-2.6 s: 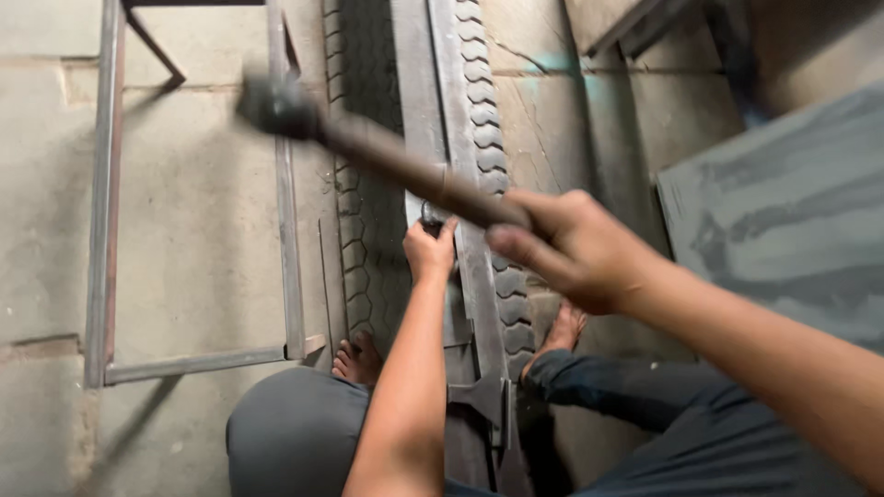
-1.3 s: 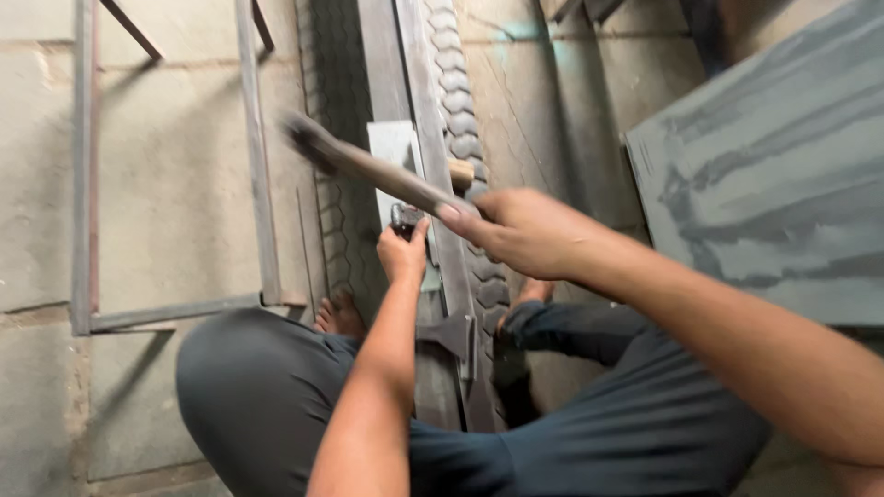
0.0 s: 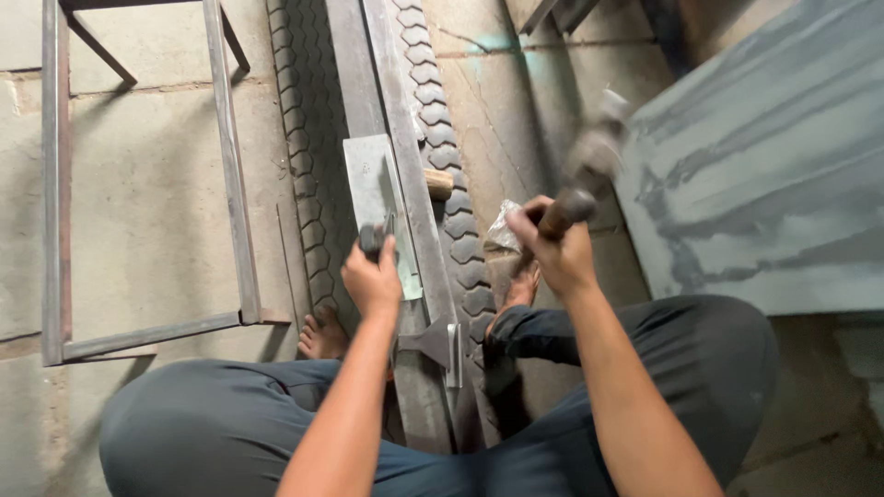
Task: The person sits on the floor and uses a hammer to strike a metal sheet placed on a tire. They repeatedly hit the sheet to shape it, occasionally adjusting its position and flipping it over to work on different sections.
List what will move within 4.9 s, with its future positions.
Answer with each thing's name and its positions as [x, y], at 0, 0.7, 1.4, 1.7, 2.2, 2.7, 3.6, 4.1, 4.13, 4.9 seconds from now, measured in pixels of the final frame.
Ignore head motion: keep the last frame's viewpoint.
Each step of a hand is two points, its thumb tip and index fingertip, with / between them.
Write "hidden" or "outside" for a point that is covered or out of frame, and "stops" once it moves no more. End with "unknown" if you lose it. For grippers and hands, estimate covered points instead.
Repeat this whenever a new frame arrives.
ball-peen hammer with wooden handle: [569, 204] [469, 277] [463, 291] [463, 291] [463, 291] [462, 286] [464, 277] [432, 206] [420, 202] [235, 247]
dark flared chisel: [430, 341] [430, 341] hidden hidden hidden [364, 273] [382, 258] [389, 249] stops
left hand: [392, 233]/[374, 229] [368, 415]/[353, 409] [462, 347]/[402, 349] [461, 363]/[395, 335] [457, 362]/[409, 351] [371, 279]/[342, 271] [392, 252]/[391, 268] [408, 248]/[408, 262] [409, 247]/[408, 261] [415, 257]/[409, 269]
right hand: [506, 218]/[512, 220] [449, 275]/[471, 267] [487, 191]/[491, 195] [489, 235]/[502, 241] [451, 293]/[473, 296] [444, 296]/[467, 301] [454, 294]/[480, 284] [470, 208]/[473, 218] [468, 211]/[472, 219] [388, 283]/[415, 264]

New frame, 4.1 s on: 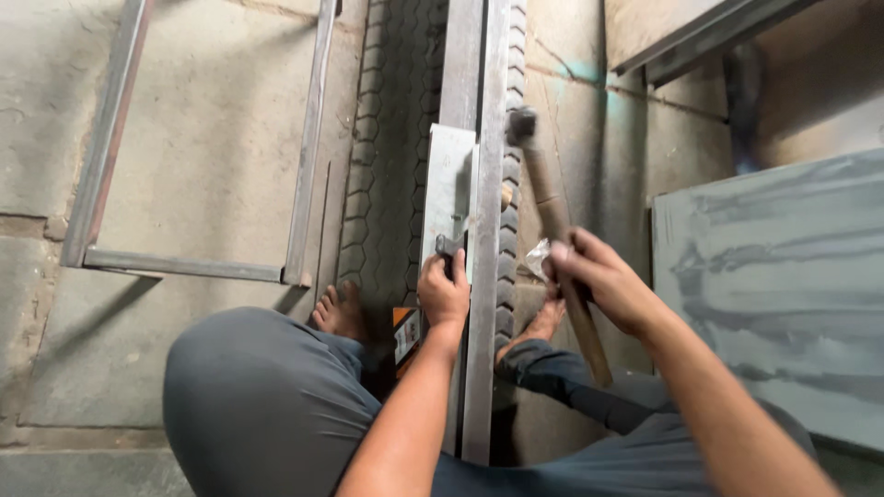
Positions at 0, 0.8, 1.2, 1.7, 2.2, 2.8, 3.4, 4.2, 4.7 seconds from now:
ball-peen hammer with wooden handle: [557, 232] [449, 257] [601, 264] [603, 270] [562, 256] [431, 135] [628, 230] [546, 193] [502, 134]
dark flared chisel: [447, 247] [445, 249] [444, 251] [436, 245] [451, 202] [449, 211] [452, 203] [459, 160] [459, 170]
left hand: [460, 250]/[452, 262] [457, 259]/[446, 268] [453, 253]/[445, 265] [447, 248]/[439, 259] [461, 210]/[452, 220] [462, 213]/[454, 218] [461, 212]/[452, 219] [468, 171]/[460, 176] [468, 174]/[462, 179]
right hand: [558, 242]/[551, 250] [493, 301]/[509, 285] [608, 293]/[597, 325] [600, 298]/[583, 308] [573, 289]/[574, 292] [496, 206]/[513, 205] [635, 246]/[607, 271] [551, 224]/[566, 243] [514, 162]/[540, 177]

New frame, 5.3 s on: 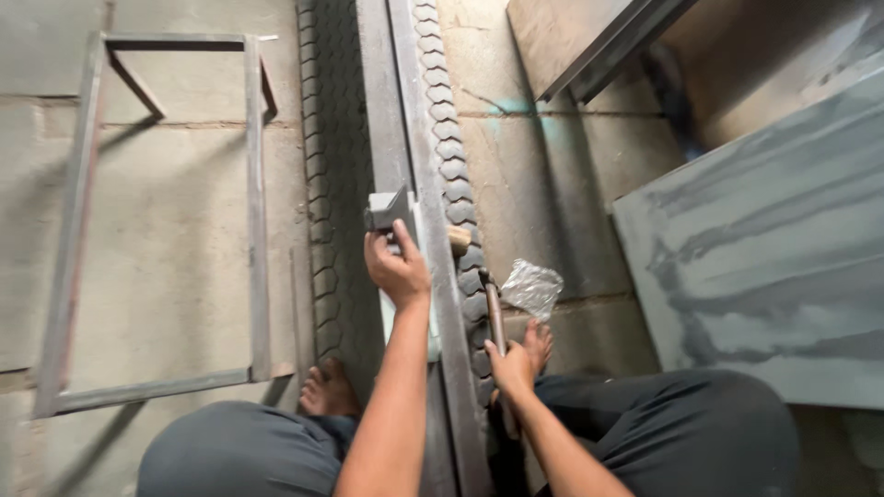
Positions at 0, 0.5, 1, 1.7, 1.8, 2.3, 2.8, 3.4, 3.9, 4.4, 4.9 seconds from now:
ball-peen hammer with wooden handle: [497, 331] [467, 345] hidden hidden hidden hidden [473, 313] [490, 314] [452, 263] [447, 229] [444, 231]
folded metal sheet with slot: [403, 297] [403, 297] [403, 297] [393, 288] [396, 287] [402, 278] stops
dark flared chisel: [388, 213] [428, 407] [431, 433] [435, 472] stops
left hand: [397, 221]/[393, 228] [431, 441]/[439, 400] [441, 447]/[437, 440] [379, 331]/[382, 323] [378, 329]/[381, 321] [398, 286]/[375, 278] [414, 300]/[360, 256] [413, 297]/[364, 255] stops
right hand: [482, 333]/[504, 328] [457, 353]/[471, 349] [461, 272]/[479, 258] [390, 255]/[380, 217] [392, 256]/[375, 214] [432, 458]/[417, 392] [473, 320]/[481, 323] [479, 306]/[480, 326] [452, 262]/[446, 289] [446, 236]/[468, 251] [449, 244]/[468, 255]

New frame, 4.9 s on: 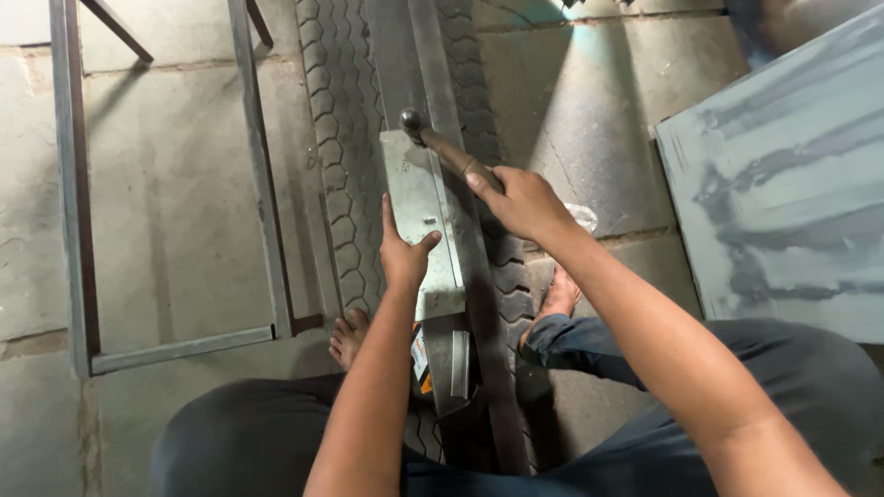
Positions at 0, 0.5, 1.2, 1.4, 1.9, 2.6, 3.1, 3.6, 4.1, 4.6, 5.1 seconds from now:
ball-peen hammer with wooden handle: [467, 166] [492, 249] [492, 302] [495, 320] stops
folded metal sheet with slot: [421, 224] [420, 222] [420, 210] [409, 204] [452, 230] [459, 228] [447, 240] [391, 215] [349, 207] [355, 200] [378, 200]
left hand: [439, 236]/[380, 192] [428, 230]/[380, 194] [467, 220]/[420, 205] [435, 195]/[406, 203] [406, 215]/[438, 209] [399, 218]/[444, 228] [388, 215]/[409, 247] [328, 200]/[359, 246] [281, 199]/[327, 231] [294, 195]/[334, 244] [310, 193]/[346, 247]
right hand: [472, 181]/[494, 192] [493, 258]/[516, 272] [485, 314]/[495, 294] [490, 259]/[500, 241] [495, 225]/[471, 211] [500, 234]/[480, 210] [483, 249]/[463, 231] [458, 287]/[444, 248] [465, 293]/[434, 260] [454, 296]/[439, 262] [461, 280]/[445, 276]

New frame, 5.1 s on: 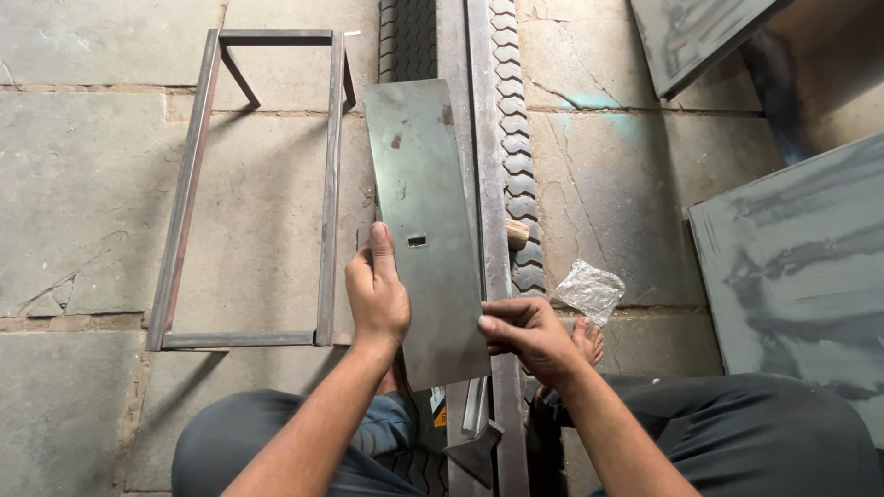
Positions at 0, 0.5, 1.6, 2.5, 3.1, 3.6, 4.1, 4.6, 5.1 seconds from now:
folded metal sheet with slot: [428, 236] [510, 309] [410, 288] [404, 302] stops
left hand: [376, 223]/[394, 273] [465, 277]/[460, 308] [397, 321]/[394, 307] [386, 332]/[400, 320] [419, 324]/[415, 273] [412, 364]/[422, 269] [417, 349]/[420, 264] [443, 390]/[442, 317] [495, 380]/[496, 298]
right hand: [488, 320]/[474, 315] [574, 260]/[553, 265] [491, 294]/[488, 286] [489, 307]/[505, 310] [540, 324]/[575, 316] [520, 324]/[520, 335] [527, 325]/[534, 327] [522, 336]/[551, 325] [477, 400]/[482, 393]

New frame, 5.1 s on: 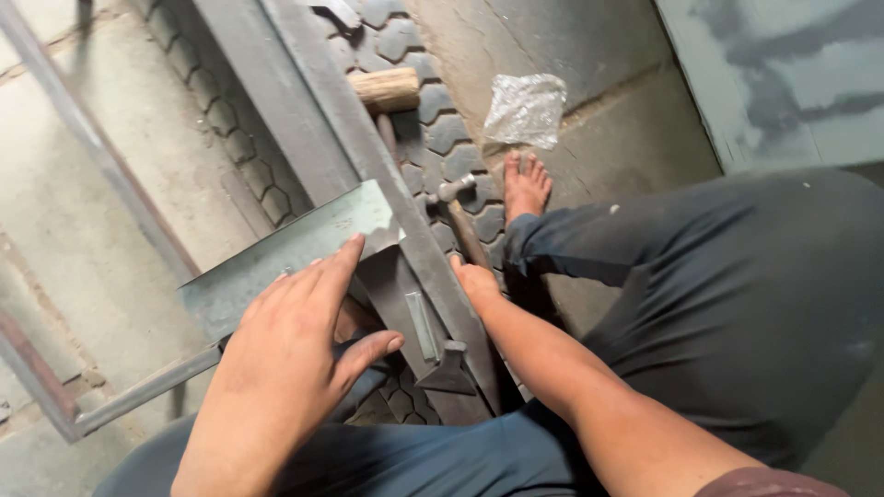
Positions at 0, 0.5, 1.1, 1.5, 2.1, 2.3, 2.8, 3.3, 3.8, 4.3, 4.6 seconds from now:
folded metal sheet with slot: [287, 257] [287, 257] [287, 257] [287, 257] [287, 257] [268, 261] [275, 260] [291, 261] stops
dark wide flat chisel: hidden hidden [441, 226] [386, 213] [309, 223] [318, 234] [349, 211] [365, 214] stops
left hand: [395, 340]/[348, 236] [346, 360]/[282, 241] [339, 275]/[377, 200] [378, 290]/[270, 177] [315, 221]/[290, 184] [311, 231]/[295, 203] [366, 223]/[341, 191] [383, 228]/[359, 197] stops
right hand: [453, 273]/[456, 262] [472, 226]/[471, 216] [538, 209]/[502, 159] [385, 241]/[387, 202] [395, 193]/[423, 151] [397, 205]/[420, 169] [396, 208]/[412, 177] stops

